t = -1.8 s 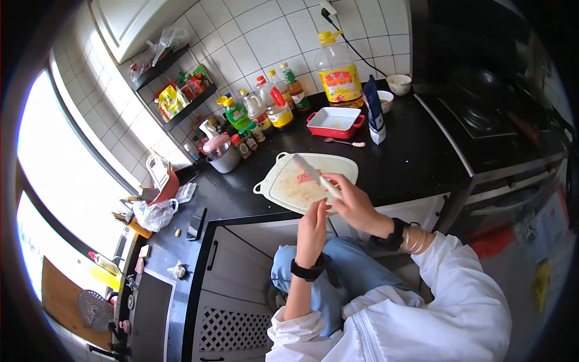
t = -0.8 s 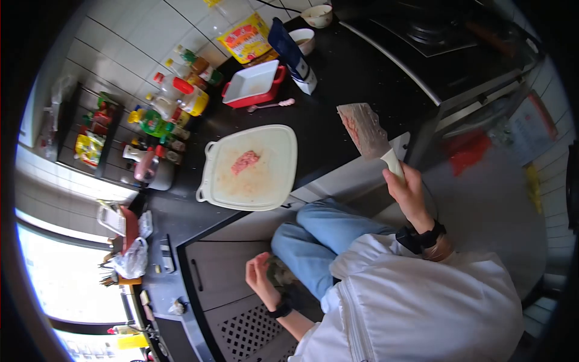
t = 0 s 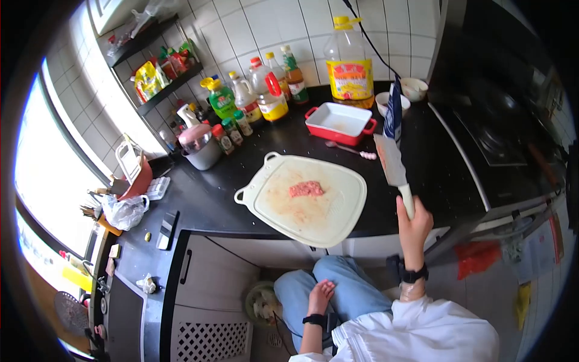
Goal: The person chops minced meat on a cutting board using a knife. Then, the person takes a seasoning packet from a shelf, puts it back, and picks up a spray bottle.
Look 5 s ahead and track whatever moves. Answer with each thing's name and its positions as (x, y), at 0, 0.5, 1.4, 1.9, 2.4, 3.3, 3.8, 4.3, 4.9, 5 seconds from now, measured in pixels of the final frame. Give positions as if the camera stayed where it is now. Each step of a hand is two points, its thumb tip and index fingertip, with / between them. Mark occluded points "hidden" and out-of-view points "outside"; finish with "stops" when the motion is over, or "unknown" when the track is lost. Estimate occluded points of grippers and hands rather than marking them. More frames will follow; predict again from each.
cleaver with white handle: (395, 172) (409, 191) (387, 208) (384, 210) stops
right hand: (399, 199)/(406, 210) (395, 217)/(396, 218) (388, 227)/(391, 225) stops

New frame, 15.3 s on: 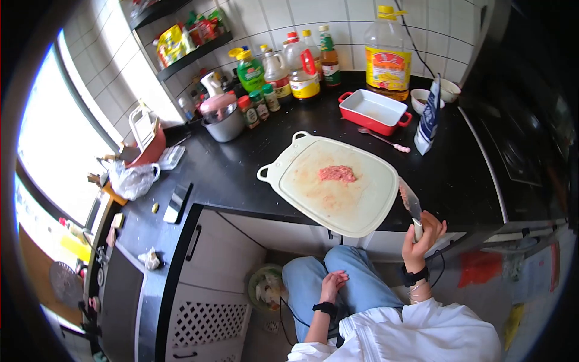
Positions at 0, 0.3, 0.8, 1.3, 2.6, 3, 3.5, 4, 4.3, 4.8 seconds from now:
cleaver with white handle: (412, 205) (412, 203) (411, 174) (381, 167) (379, 197) (379, 197) (377, 173) (389, 159) (398, 152) (378, 175)
right hand: (412, 225)/(418, 220) (412, 225)/(419, 217) (418, 208)/(420, 199) (395, 189)/(397, 178) unknown

